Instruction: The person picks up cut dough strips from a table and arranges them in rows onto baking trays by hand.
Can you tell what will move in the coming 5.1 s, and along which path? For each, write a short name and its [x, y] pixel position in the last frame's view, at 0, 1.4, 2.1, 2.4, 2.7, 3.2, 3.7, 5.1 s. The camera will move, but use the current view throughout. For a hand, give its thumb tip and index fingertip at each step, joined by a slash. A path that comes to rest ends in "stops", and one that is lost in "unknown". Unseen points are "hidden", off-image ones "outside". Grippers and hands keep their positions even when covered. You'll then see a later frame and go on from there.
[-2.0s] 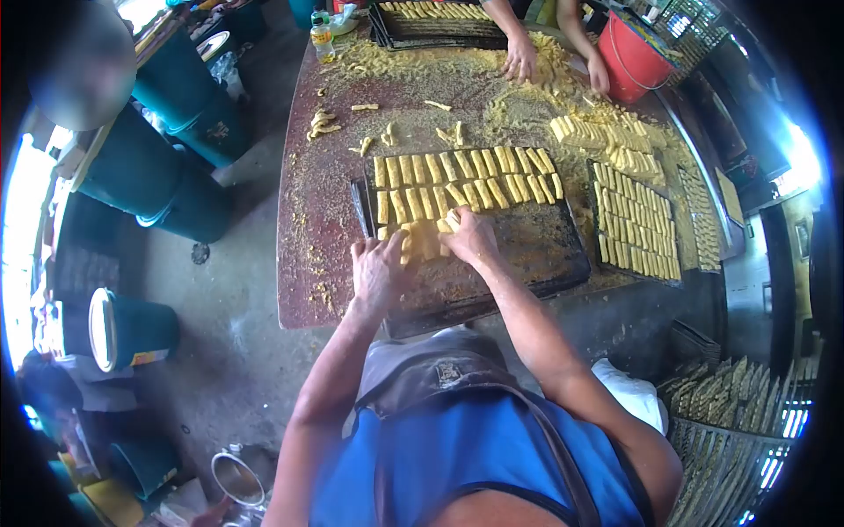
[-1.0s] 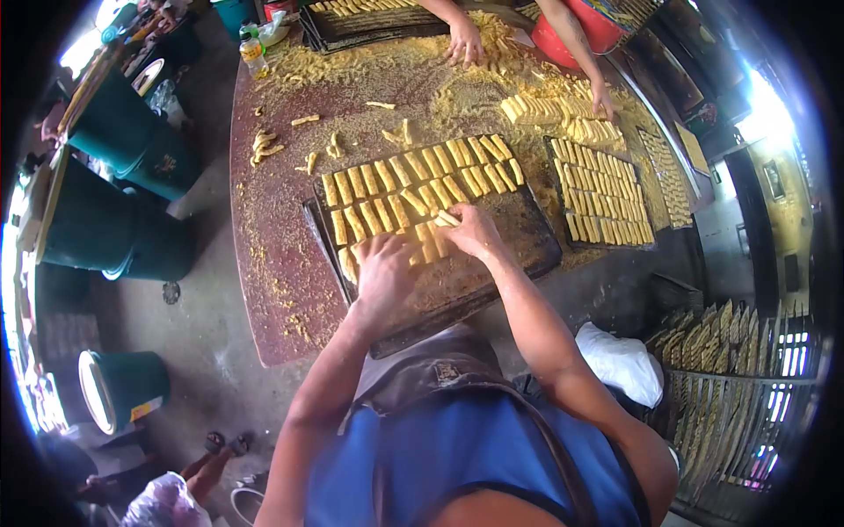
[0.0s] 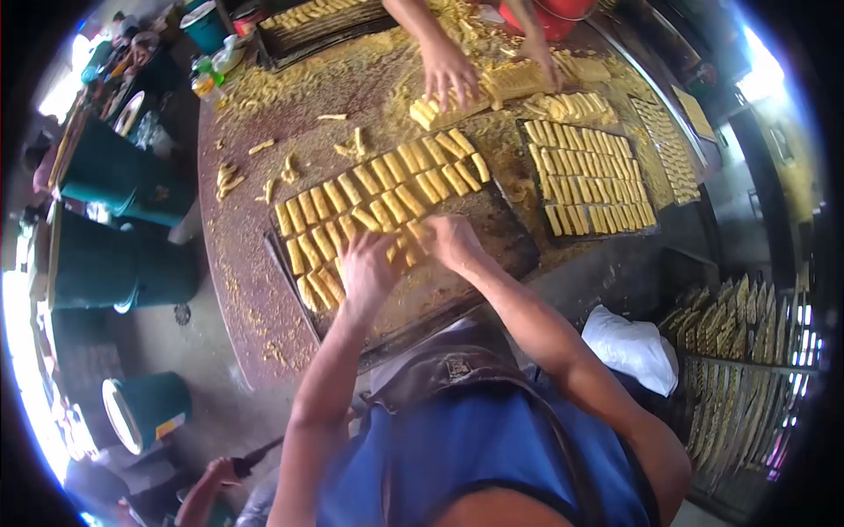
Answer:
handful of yellow dough strips: [414, 237] [355, 272] stops
handful of yellow dough strips: hidden [608, 108] [442, 205] [447, 213] [465, 200] [484, 195] [498, 187] [345, 319]
left hand: [406, 250]/[396, 235] [443, 252]/[436, 247] [429, 256]/[422, 235] [443, 247]/[434, 227] [452, 248]/[442, 225] [466, 241]/[458, 216] [489, 230]/[478, 206] [343, 362]/[331, 342]
right hand: [419, 237]/[421, 229] [601, 101]/[604, 103] [430, 222]/[436, 205] [443, 220]/[449, 195] [455, 212]/[463, 192] [480, 204]/[486, 189] [493, 192]/[499, 181] [346, 331]/[357, 315]

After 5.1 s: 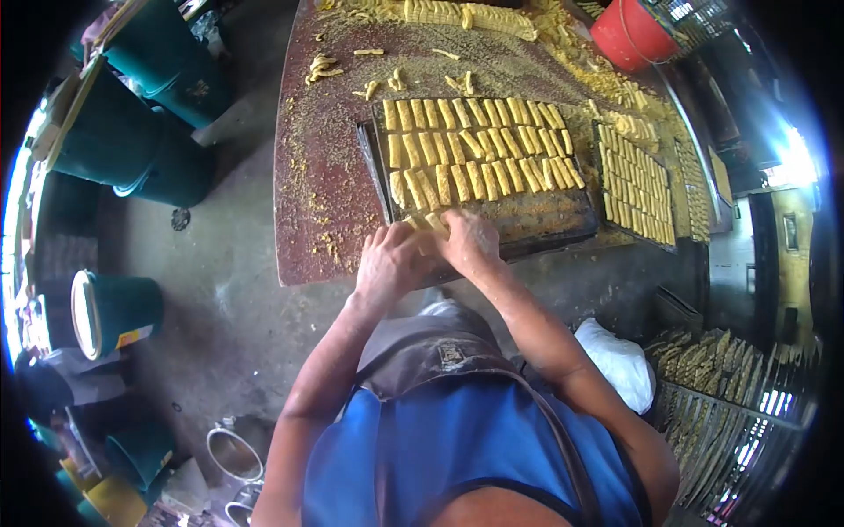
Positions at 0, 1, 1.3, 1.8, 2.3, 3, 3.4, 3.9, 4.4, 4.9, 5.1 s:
handful of yellow dough strips: hidden hidden [666, 124] [653, 140] [661, 138] [601, 140] [442, 205] [496, 208] [493, 212] [507, 203] [519, 208]
left hand: [429, 263]/[425, 237] [402, 254]/[396, 223] [356, 190]/[349, 178] [344, 189]/[341, 195] [356, 184]/[354, 193] [381, 179]/[376, 179] [427, 249]/[419, 228] [455, 250]/[454, 226] [446, 214]/[438, 208] [484, 243]/[486, 216] [497, 242]/[496, 213]
right hand: [434, 235]/[448, 222] [443, 219]/[447, 208] [625, 145]/[632, 141] [651, 128]/[653, 135] [651, 130]/[651, 134] [595, 130]/[581, 131] [437, 223]/[453, 200] [474, 232]/[479, 205] [480, 224]/[480, 205] [500, 213]/[509, 201] [511, 211]/[516, 194]

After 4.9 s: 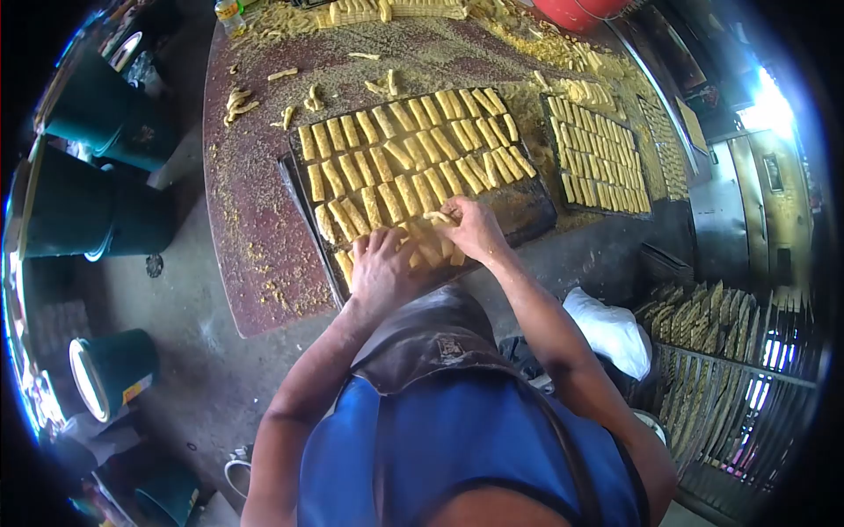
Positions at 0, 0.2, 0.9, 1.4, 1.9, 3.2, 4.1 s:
handful of yellow dough strips: [439, 221] [452, 226] [456, 213] [488, 193] [460, 225] stops
handful of yellow dough strips: hidden hidden hidden hidden hidden [611, 105] [492, 200]
left hand: [422, 268]/[419, 239] [436, 263]/[430, 233] [459, 259]/[457, 242] [475, 254]/[480, 226] [473, 247]/[467, 214] [513, 170]/[508, 159] [467, 214]/[466, 197]
right hand: [438, 227]/[448, 210] [449, 223]/[454, 203] [455, 225]/[457, 200] [479, 206]/[478, 190] [486, 211]/[484, 195] [610, 99]/[607, 97] [485, 210]/[495, 185]

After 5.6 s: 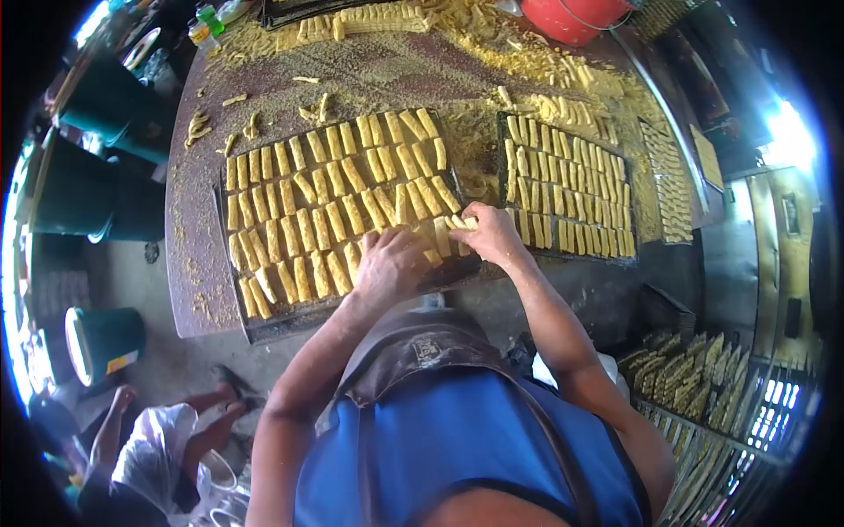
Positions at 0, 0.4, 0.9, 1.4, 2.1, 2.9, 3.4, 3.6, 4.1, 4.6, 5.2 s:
dark baking tray with rows of dough strips: [346, 213] [346, 213] [346, 213] [346, 213] [352, 219] [675, 243] [692, 225] [692, 216] [694, 203] [690, 197] [705, 196]
handful of yellow dough strips: [456, 227] [458, 225] [464, 228] [478, 221] [477, 255] [688, 317] [705, 287] [705, 272] [706, 242] [700, 251] [711, 214]
left hand: [424, 265]/[426, 244] [454, 254]/[448, 242] [445, 226]/[441, 214] [221, 254]/[213, 250] [242, 224]/[248, 226] [657, 161]/[645, 164] [684, 166]/[676, 166] [682, 159]/[672, 157] [663, 145]/[652, 143] [676, 150]/[666, 140] [661, 235]/[659, 230]
right hand: [451, 236]/[466, 220] [463, 232]/[464, 226] [461, 230]/[472, 215] [470, 226]/[475, 218] [477, 271]/[473, 254] [693, 318]/[687, 311] [708, 283]/[704, 282] [707, 269]/[704, 266] [711, 244]/[707, 239] [705, 246]/[701, 245] [718, 209]/[713, 207]

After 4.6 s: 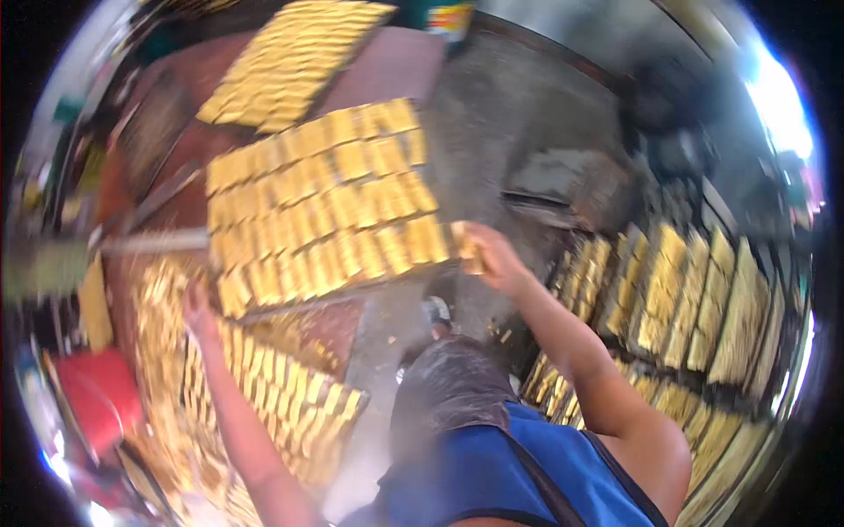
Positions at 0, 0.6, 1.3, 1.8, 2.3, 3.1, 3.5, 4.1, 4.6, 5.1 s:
dark baking tray with rows of dough strips: [323, 208] [272, 272] stops
handful of yellow dough strips: [466, 246] [289, 431] outside outside outside stops
handful of yellow dough strips: hidden hidden hidden hidden hidden [200, 478] [200, 478] [205, 480] [194, 503] outside
left hand: [196, 285]/[189, 281] [301, 519]/[295, 515] outside outside outside outside outside outside outside outside
right hand: [459, 243]/[456, 236] [270, 448]/[269, 428] outside outside outside [210, 488]/[212, 481] [209, 446]/[202, 433] [200, 480]/[204, 460] [189, 499]/[187, 491] outside

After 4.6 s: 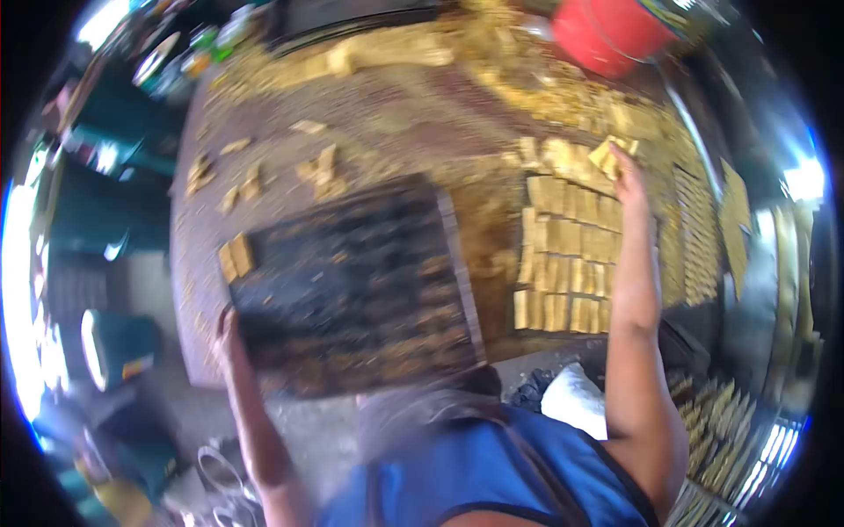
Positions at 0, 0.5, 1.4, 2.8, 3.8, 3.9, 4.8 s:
handful of yellow dough strips: [612, 154] [242, 249] [294, 230] [337, 219] [347, 222] [347, 224] [341, 227]
left hand: [231, 311]/[227, 308] [222, 308]/[213, 291] [288, 269]/[280, 243] [338, 248]/[330, 224] [338, 226]/[332, 203] [342, 251]/[337, 225] [392, 251]/[393, 242]
right hand: [610, 145]/[608, 143] [257, 250]/[262, 223] [303, 233]/[320, 205] [347, 225]/[360, 207] [357, 214]/[361, 206] [355, 213]/[361, 204] [593, 158]/[590, 167]

